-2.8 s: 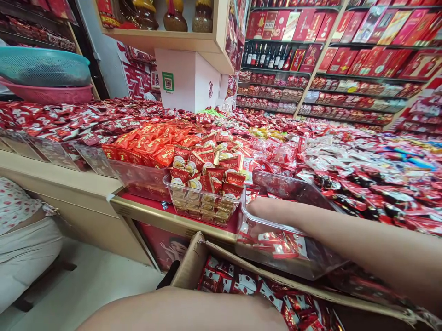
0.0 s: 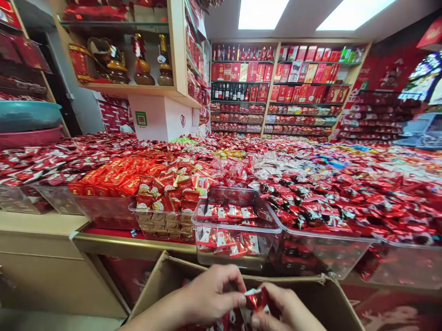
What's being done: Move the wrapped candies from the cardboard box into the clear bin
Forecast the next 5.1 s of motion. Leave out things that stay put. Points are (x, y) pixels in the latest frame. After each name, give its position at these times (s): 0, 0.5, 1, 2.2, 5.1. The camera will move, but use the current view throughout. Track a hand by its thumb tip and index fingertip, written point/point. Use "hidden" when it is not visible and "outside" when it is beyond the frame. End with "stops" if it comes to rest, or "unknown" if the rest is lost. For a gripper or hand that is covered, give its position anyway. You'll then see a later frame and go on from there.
red and white wrapped candy: (255, 300) (264, 239) (246, 194) (249, 195) hidden
left hand: (244, 304)/(246, 300) (247, 240)/(258, 228) (237, 198)/(241, 188) (235, 197)/(235, 182) (244, 207)/(246, 211)
right hand: (251, 313)/(254, 311) (260, 244)/(251, 241) (247, 200)/(246, 198) (249, 204)/(258, 187) (232, 311)/(240, 291)

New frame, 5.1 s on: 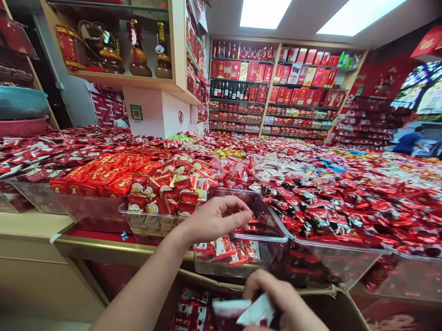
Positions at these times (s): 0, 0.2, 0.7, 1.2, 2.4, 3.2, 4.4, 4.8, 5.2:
red and white wrapped candy: (257, 313) (278, 254) (263, 227) (255, 219) hidden hidden hidden hidden hidden
red and white wrapped candy: (229, 313) (249, 243) (236, 215) (225, 209) (205, 187) (211, 183) (239, 214) hidden hidden
left hand: (251, 214)/(252, 218) (264, 273)/(272, 239) (251, 223)/(253, 210) (246, 215)/(248, 200) (206, 188)/(204, 174) (212, 185)/(204, 171) (228, 199)/(230, 193) (229, 201)/(232, 201) (229, 201)/(232, 200)
right hand: outside/(243, 309) (264, 257)/(273, 247) (270, 216)/(267, 213) (273, 227)/(279, 218) (218, 204)/(215, 207) (220, 188)/(220, 195) (240, 216)/(242, 203) (247, 241)/(241, 241) unknown

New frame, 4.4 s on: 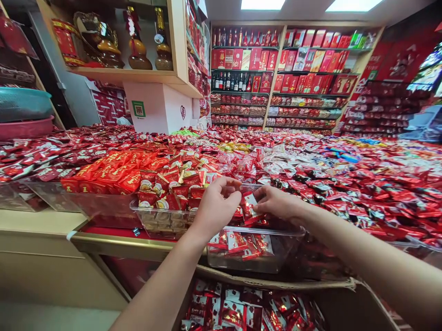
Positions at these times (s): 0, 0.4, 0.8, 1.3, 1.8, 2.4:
red and white wrapped candy: (250, 208) hidden hidden hidden (246, 196) (244, 197)
right hand: (252, 209)/(253, 197) (258, 234)/(253, 235) unknown

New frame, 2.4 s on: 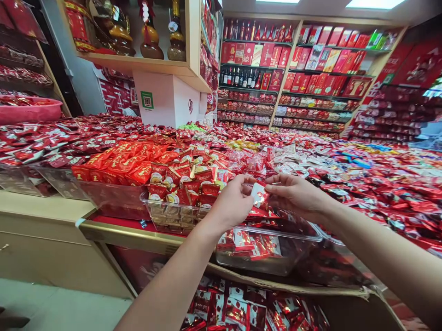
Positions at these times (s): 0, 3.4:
left hand: (258, 199)/(259, 185) (270, 323)/(253, 307)

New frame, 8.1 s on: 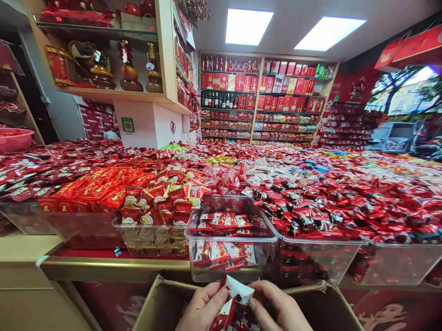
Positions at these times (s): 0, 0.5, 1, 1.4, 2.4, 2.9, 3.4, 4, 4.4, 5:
red and white wrapped candy: (238, 292) (237, 288) (257, 272) (233, 203) (203, 206) (206, 216) stops
red and white wrapped candy: (222, 317) (221, 315) (220, 312) (222, 309) (224, 308) (220, 302) (225, 294) (229, 279) (230, 282) (230, 276)
right hand: (249, 302)/(243, 299) (250, 297)/(246, 289) (263, 281)/(258, 272) (236, 203)/(240, 197) (209, 209)/(209, 207) unknown

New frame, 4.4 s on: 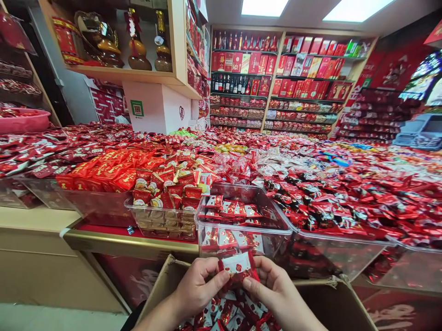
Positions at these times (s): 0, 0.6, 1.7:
red and white wrapped candy: (238, 268) (237, 262) (228, 203)
left hand: (230, 273)/(227, 286) (228, 273)/(227, 301) (231, 299)/(236, 293)
right hand: (243, 279)/(241, 269) (251, 263)/(251, 262) (231, 205)/(231, 204)

